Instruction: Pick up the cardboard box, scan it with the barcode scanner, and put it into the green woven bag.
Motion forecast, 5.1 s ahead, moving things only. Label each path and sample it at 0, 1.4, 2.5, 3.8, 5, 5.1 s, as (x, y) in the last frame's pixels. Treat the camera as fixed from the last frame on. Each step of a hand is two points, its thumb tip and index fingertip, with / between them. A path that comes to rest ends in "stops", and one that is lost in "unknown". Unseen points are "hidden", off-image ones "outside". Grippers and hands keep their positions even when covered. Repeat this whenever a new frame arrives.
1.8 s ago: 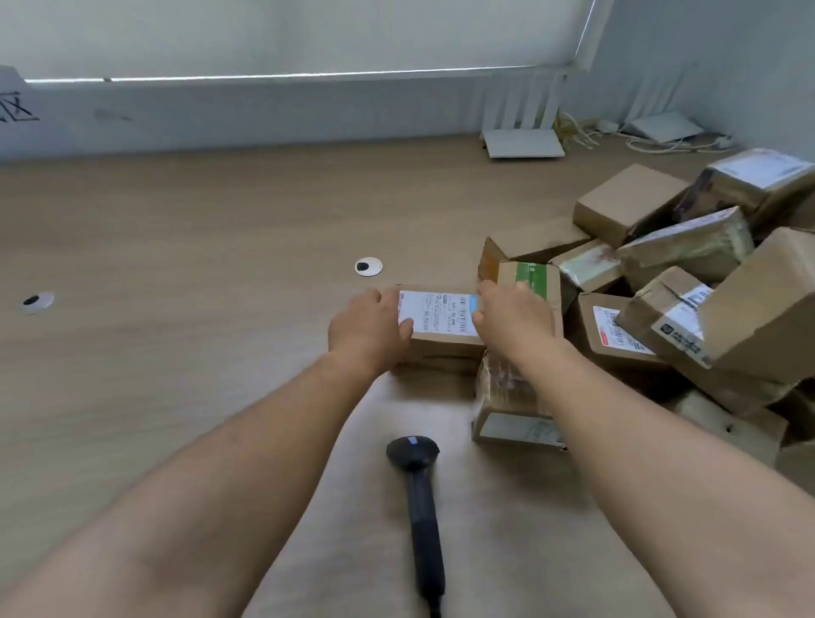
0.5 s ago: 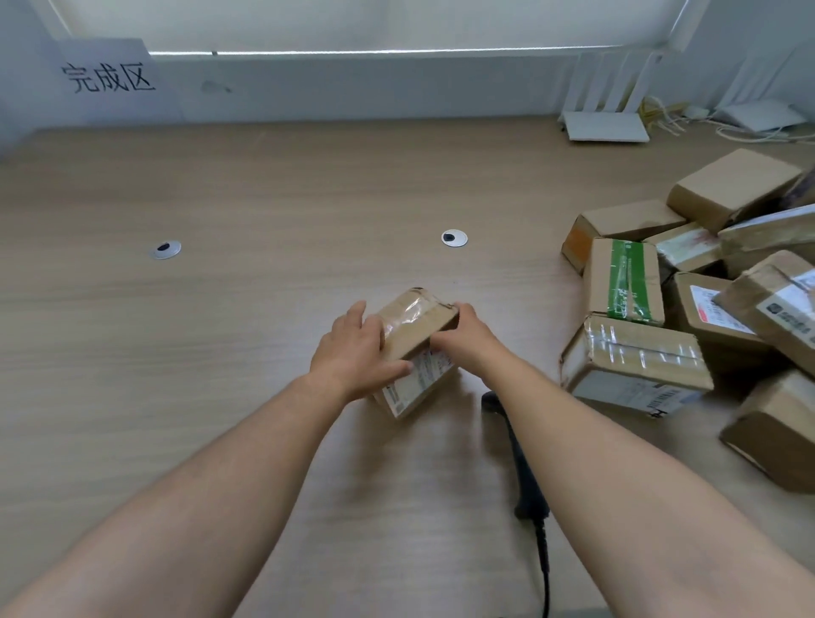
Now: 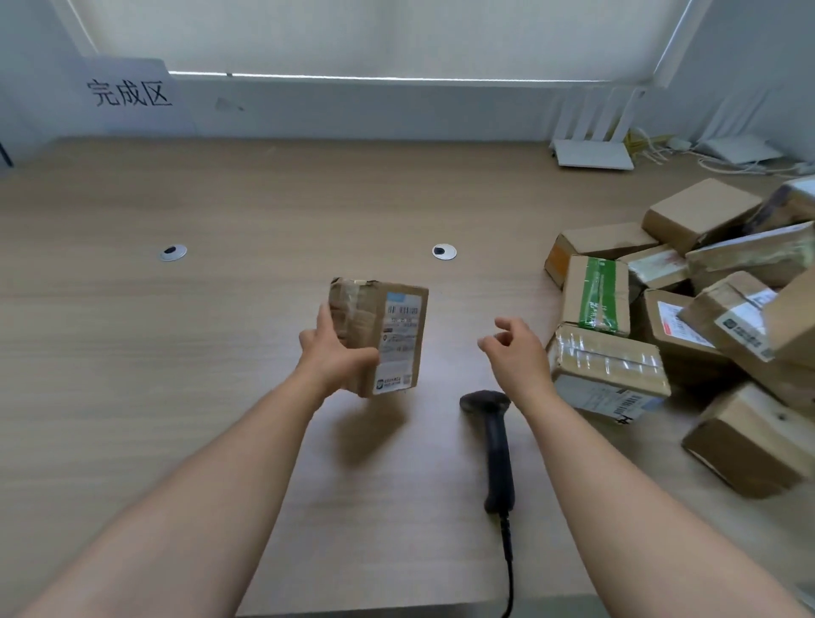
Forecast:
black handheld barcode scanner: (494, 440) (458, 375) (528, 381) hidden outside outside
small cardboard box with white and blue label: (379, 336) (312, 289) (352, 266) hidden hidden hidden
left hand: (373, 355)/(342, 306) (305, 318)/(261, 259) (345, 297)/(297, 233) unknown
right hand: (482, 335)/(495, 318) (421, 382)/(435, 289) (473, 377)/(511, 294) unknown

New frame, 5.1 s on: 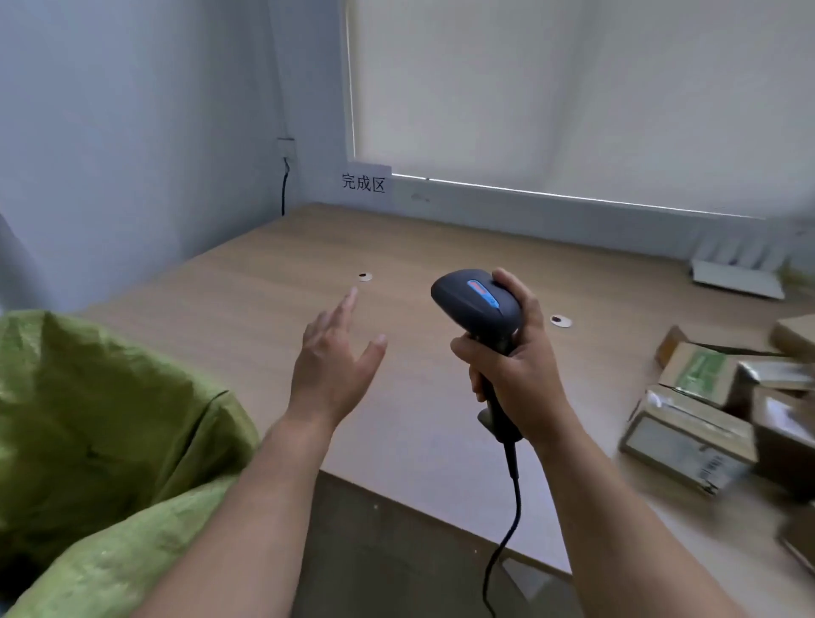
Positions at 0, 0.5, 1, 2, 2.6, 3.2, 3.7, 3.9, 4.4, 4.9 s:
black handheld barcode scanner: (489, 342) (779, 393) outside outside outside (702, 435) (703, 432) (688, 417) (563, 366) (348, 335)
clear-taped cardboard box with hand-marked label: (689, 440) (689, 440) (720, 438) (678, 466) (606, 388) (546, 357) (546, 361) (536, 363) (445, 345) (229, 309)
left hand: (381, 331)/(351, 282) (637, 385)/(610, 331) (722, 411)/(712, 368) (680, 470)/(688, 409) (609, 406)/(559, 349) (547, 377)/(501, 321) (546, 380)/(500, 323) (536, 380)/(489, 321) (447, 361)/(403, 304) (250, 331)/(172, 284)
right hand: (456, 347)/(486, 274) (724, 393)/(786, 329) outside outside (773, 436)/outside (659, 435)/(692, 366) (660, 429)/(696, 361) (640, 414)/(687, 348) (531, 374)/(553, 305) (322, 347)/(329, 275)

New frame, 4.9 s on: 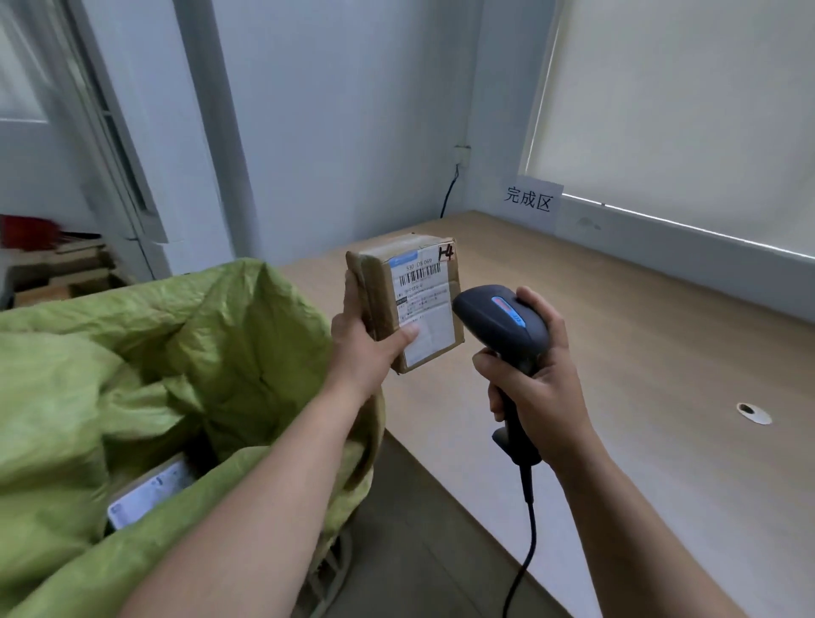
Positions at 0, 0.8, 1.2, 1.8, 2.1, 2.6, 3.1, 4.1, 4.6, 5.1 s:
black handheld barcode scanner: (512, 359) (344, 333) (433, 352) outside outside hidden hidden outside outside outside
clear-taped cardboard box with hand-marked label: (407, 302) (221, 417) (221, 417) hidden hidden hidden hidden hidden hidden hidden
plain cardboard box with label folded over its edge: outside outside outside outside outside outside outside outside (759, 591) (718, 456)
left hand: (415, 325)/(366, 267) (242, 351)/(181, 327) (334, 316)/(297, 279) (661, 423)/(619, 350) outside outside outside outside/(806, 537) (771, 614)/(736, 518) (719, 487)/(703, 420)
right hand: (481, 362)/(511, 295) (321, 341)/(337, 281) (410, 354)/(430, 298) (803, 510)/outside outside unknown

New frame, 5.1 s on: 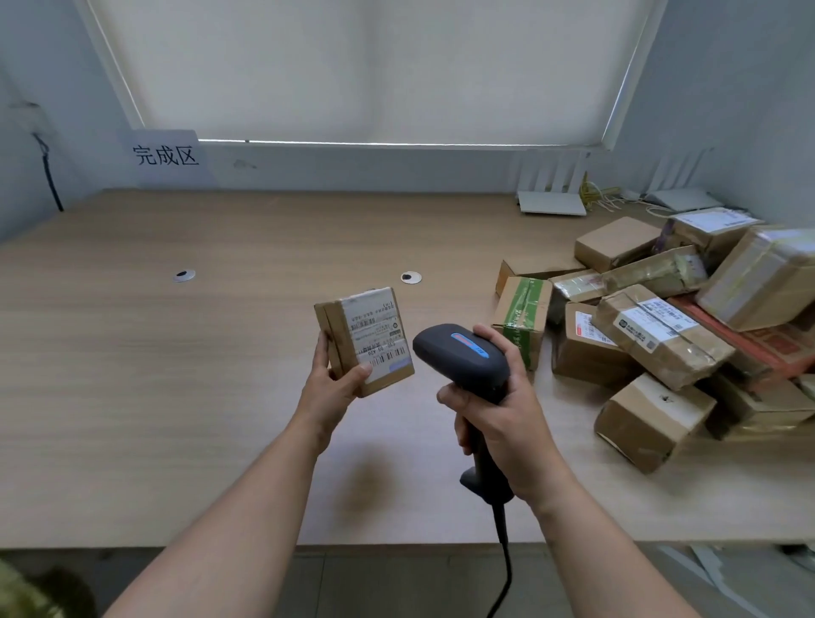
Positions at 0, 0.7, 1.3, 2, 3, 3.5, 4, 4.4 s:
black handheld barcode scanner: (476, 395) (521, 409) (492, 439) outside outside (470, 417) (750, 382) outside
plain cardboard box with label folded over its edge: (365, 340) (378, 348) (302, 424) outside outside hidden hidden hidden
left hand: (369, 367)/(338, 322) (389, 374)/(348, 325) (327, 451)/(259, 415) outside outside (335, 408)/(277, 362) (629, 381)/(580, 326) (706, 364)/(659, 310)
right hand: (440, 395)/(468, 330) (477, 409)/(509, 338) (453, 455)/(471, 364) outside outside (420, 417)/(456, 341) (695, 376)/(759, 312) (765, 363)/outside

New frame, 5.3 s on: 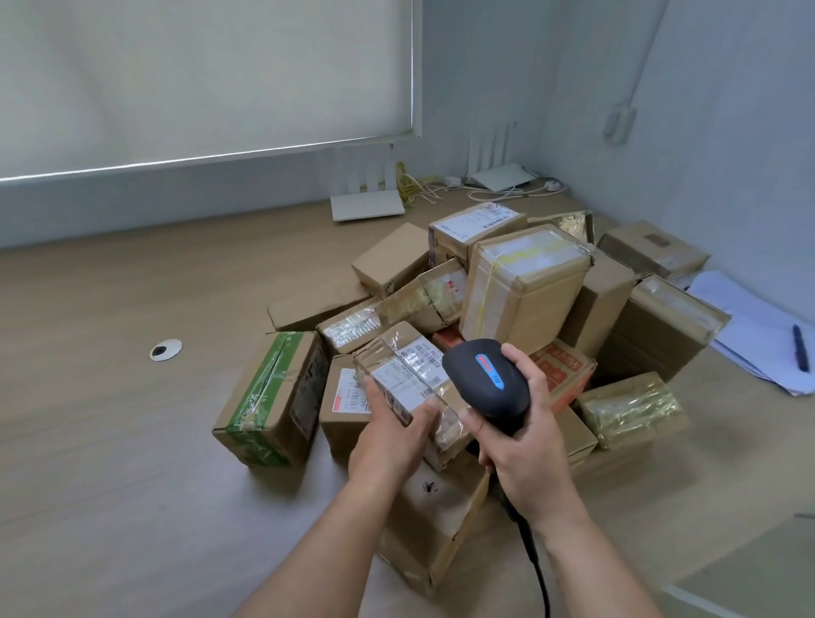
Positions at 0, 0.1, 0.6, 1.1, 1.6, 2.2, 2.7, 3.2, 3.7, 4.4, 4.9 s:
black handheld barcode scanner: (497, 413) (499, 412) (477, 478) outside outside outside hidden hidden hidden outside (218, 536)
long taped cardboard box with barcode label: (413, 385) (412, 384) (351, 399) (158, 467) (94, 498) outside hidden hidden hidden hidden hidden
left hand: (430, 393)/(361, 368) (429, 399)/(356, 368) (323, 419)/(309, 367) (73, 483)/(87, 415) outside outside unknown
right hand: (458, 413)/(499, 346) (459, 417)/(499, 349) (430, 486)/(463, 390) outside/(309, 550) outside/(256, 582) outside unknown

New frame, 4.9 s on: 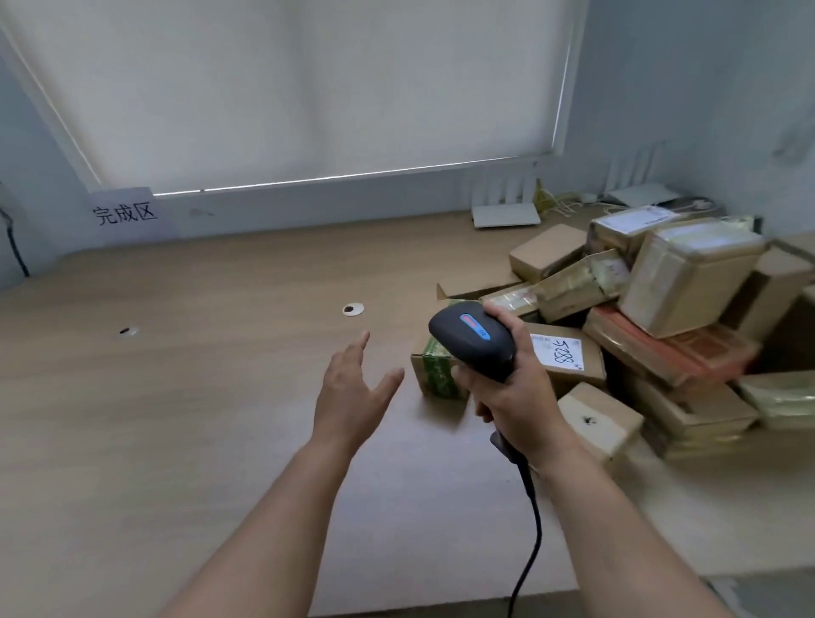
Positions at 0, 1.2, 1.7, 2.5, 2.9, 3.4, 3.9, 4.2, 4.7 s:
black handheld barcode scanner: (488, 370) (537, 324) (482, 349) (446, 385) (271, 408) outside outside outside outside
cardboard box with green tape: (439, 367) (438, 343) (375, 322) (334, 353) (149, 391) outside outside outside outside
left hand: (397, 366)/(363, 327) (446, 343)/(415, 316) (379, 352)/(335, 298) (340, 387)/(288, 321) (192, 420)/(100, 355) outside unknown
right hand: (454, 370)/(479, 305) (511, 326)/(536, 276) (447, 351)/(470, 288) (408, 388)/(430, 316) (238, 419)/(244, 336) outside outside outside outside

